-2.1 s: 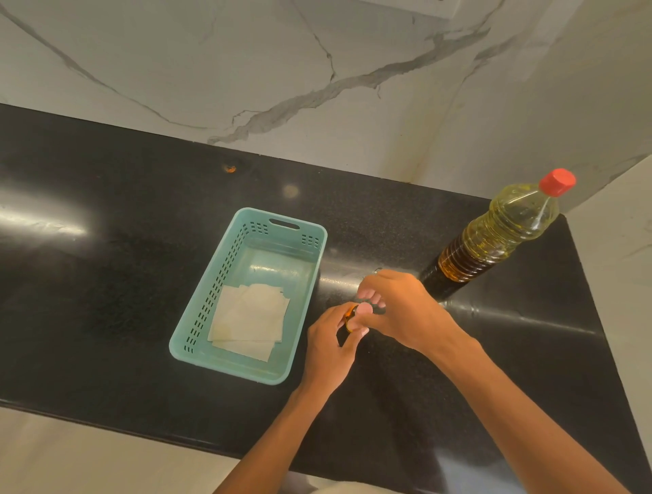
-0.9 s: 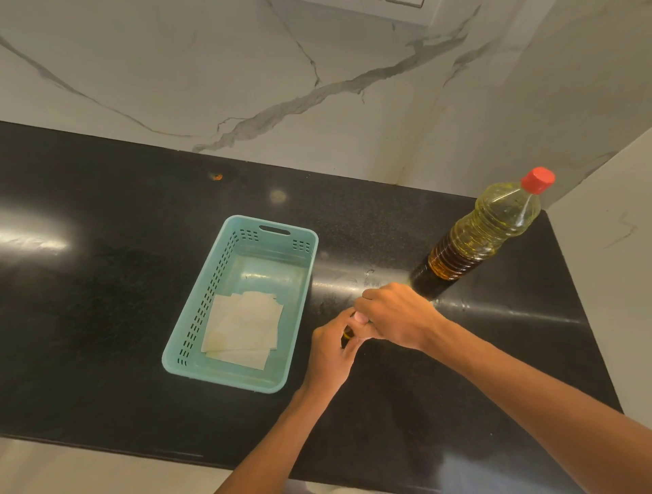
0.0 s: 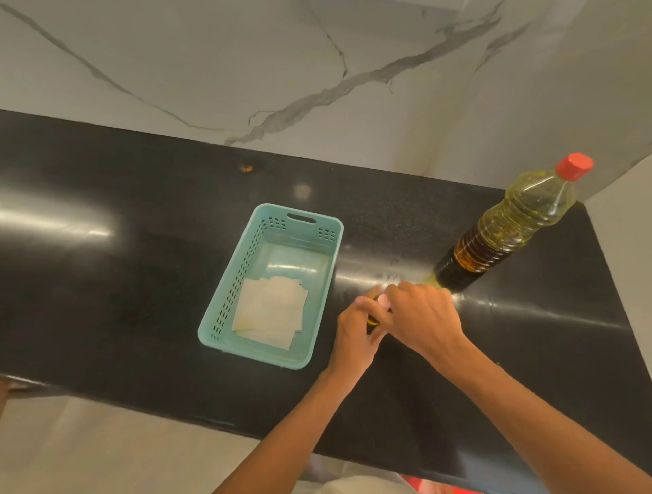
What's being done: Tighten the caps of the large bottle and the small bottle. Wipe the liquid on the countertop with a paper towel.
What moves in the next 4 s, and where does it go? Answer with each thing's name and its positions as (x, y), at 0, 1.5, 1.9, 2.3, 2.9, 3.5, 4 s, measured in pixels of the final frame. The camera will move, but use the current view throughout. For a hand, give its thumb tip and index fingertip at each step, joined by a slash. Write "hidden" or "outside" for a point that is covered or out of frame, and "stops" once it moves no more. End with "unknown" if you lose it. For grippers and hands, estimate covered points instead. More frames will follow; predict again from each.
white paper towel: (272, 308) (257, 310) (263, 295) (259, 262) (263, 278) (364, 275) (414, 309)
white paper towel: hidden hidden hidden (261, 268) (255, 258) (273, 271) (296, 295)
left hand: (391, 324)/(385, 296) (228, 275)/(233, 263) (238, 277)/(241, 262) (272, 277)/(264, 251) (268, 269)/(256, 257) (274, 277)/(271, 263) (406, 313)/(409, 284)
right hand: (362, 293)/(402, 316) (270, 304)/(265, 293) (293, 291)/(280, 275) (284, 273)/(290, 267) (285, 278)/(282, 271) (392, 285)/(386, 268) (420, 306)/(416, 295)

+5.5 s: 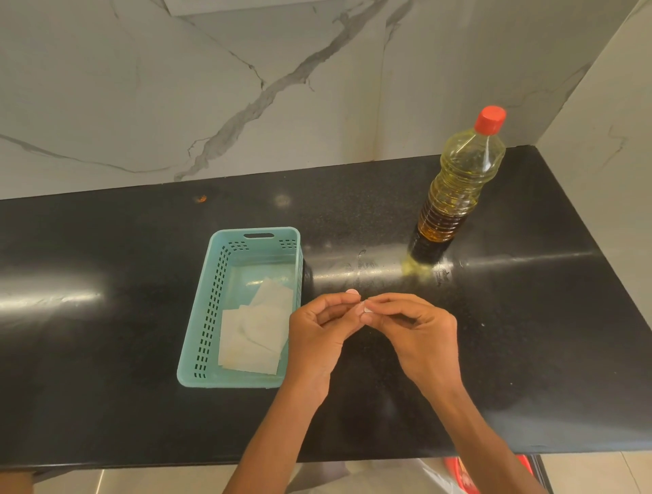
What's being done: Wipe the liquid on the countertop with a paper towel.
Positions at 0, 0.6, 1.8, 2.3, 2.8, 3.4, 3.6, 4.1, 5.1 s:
small oil bottle with pink cap: (352, 296) (354, 306) (356, 306) stops
white paper towel: (366, 310) (361, 303) (378, 310) (368, 297) (368, 309) (383, 318) (382, 315) (367, 307) (375, 318)
left hand: (362, 310)/(359, 296) (356, 297)/(351, 282) (358, 298)/(354, 283) (362, 298)/(363, 284) (360, 302)/(361, 287) (362, 304)/(357, 288) (360, 307)/(358, 289) (360, 306)/(361, 290) (364, 303)/(362, 287)
right hand: (366, 318)/(369, 306) (361, 303)/(363, 298) (378, 314)/(379, 304) (368, 294)/(365, 287) (371, 312)/(367, 305) (389, 321)/(382, 310) (385, 314)/(382, 309) (372, 307)/(369, 299) (380, 319)/(375, 314)

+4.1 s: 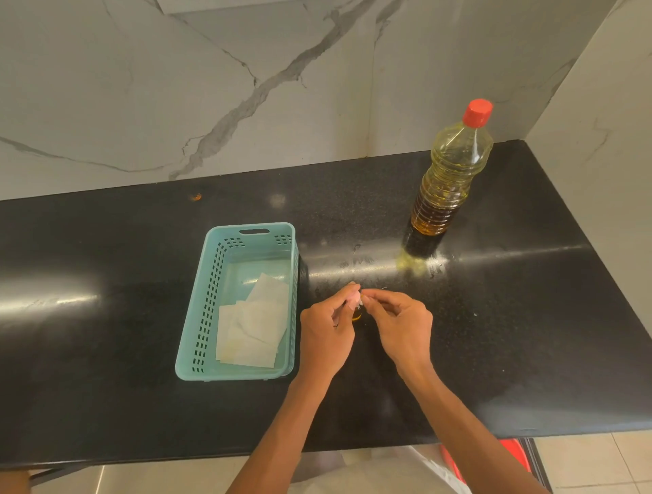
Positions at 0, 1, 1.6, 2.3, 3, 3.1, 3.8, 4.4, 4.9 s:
right hand: (366, 298)/(363, 291) (375, 309)/(370, 305) (365, 293)/(363, 288) (375, 310)/(375, 303) (363, 294)/(359, 286) (363, 302)/(359, 294) stops

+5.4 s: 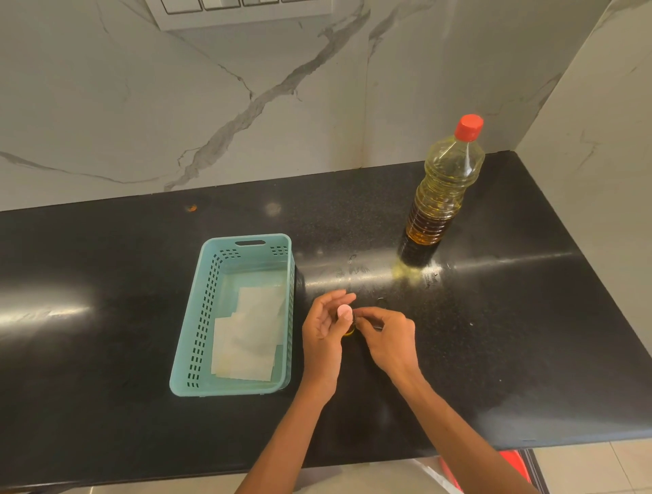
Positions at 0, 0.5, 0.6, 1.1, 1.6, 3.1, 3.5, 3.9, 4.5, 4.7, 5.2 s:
right hand: (357, 316)/(351, 310) (363, 318)/(359, 311) (365, 315)/(361, 307) (355, 302)/(347, 295) (354, 308)/(349, 300) (358, 315)/(353, 309) (356, 314)/(349, 310) (356, 313)/(349, 306) (359, 312)/(353, 304) (354, 312)/(346, 305) (355, 318)/(347, 311)

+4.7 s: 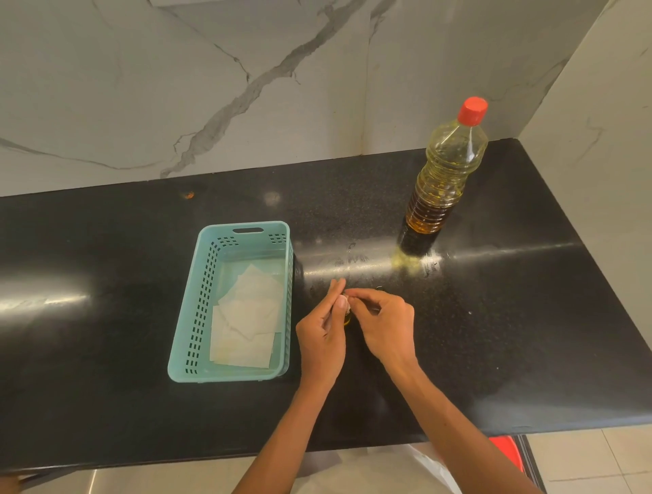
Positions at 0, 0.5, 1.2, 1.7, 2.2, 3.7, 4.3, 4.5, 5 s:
small oil bottle with pink cap: (344, 310) (341, 310) (341, 307) (340, 308) (333, 306) (332, 301) (328, 299) (327, 289) (367, 209)
white paper towel: (352, 305) (349, 309) (349, 311) (355, 307) (360, 304) hidden (340, 301) (352, 297) (418, 312)
left hand: (343, 300)/(342, 280) (341, 298)/(346, 278) (342, 298)/(343, 279) (340, 297)/(346, 278) (341, 304)/(333, 287) (341, 307)/(333, 289) (338, 305)/(332, 284) (338, 294)/(333, 289) (377, 208)/(370, 201)
right hand: (353, 300)/(344, 293) (354, 306)/(345, 299) (351, 304)/(344, 294) (351, 302)/(341, 293) (362, 306)/(363, 296) (340, 291)/(334, 294) (344, 296)/(336, 288) (355, 299)/(349, 290) (427, 317)/(417, 308)

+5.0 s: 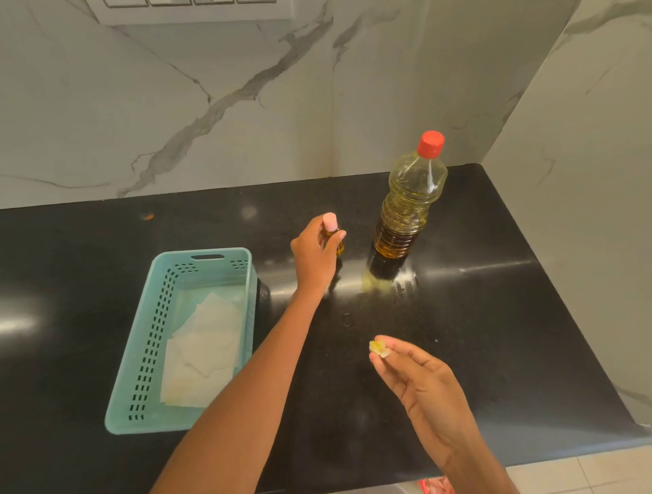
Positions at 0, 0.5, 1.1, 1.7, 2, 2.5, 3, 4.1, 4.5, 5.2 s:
white paper towel: (379, 348) (389, 342) (376, 326) (340, 319) (389, 313) (385, 287) (363, 303) (329, 271) (351, 294) (386, 324)
left hand: (342, 234)/(335, 226) (338, 243)/(312, 220) (312, 363)/(293, 334) (309, 357)/(291, 326) (309, 355)/(292, 326) (312, 356)/(294, 327) (312, 357)/(294, 327) (304, 355)/(287, 324) stops
right hand: (388, 354)/(378, 344) (397, 348)/(390, 344) (386, 340)/(383, 341) (350, 332)/(345, 331) (400, 322)/(392, 328) (396, 304)/(389, 306) (382, 321)/(374, 321) (343, 281)/(337, 284) (363, 306)/(354, 300) (408, 350)/(391, 331)

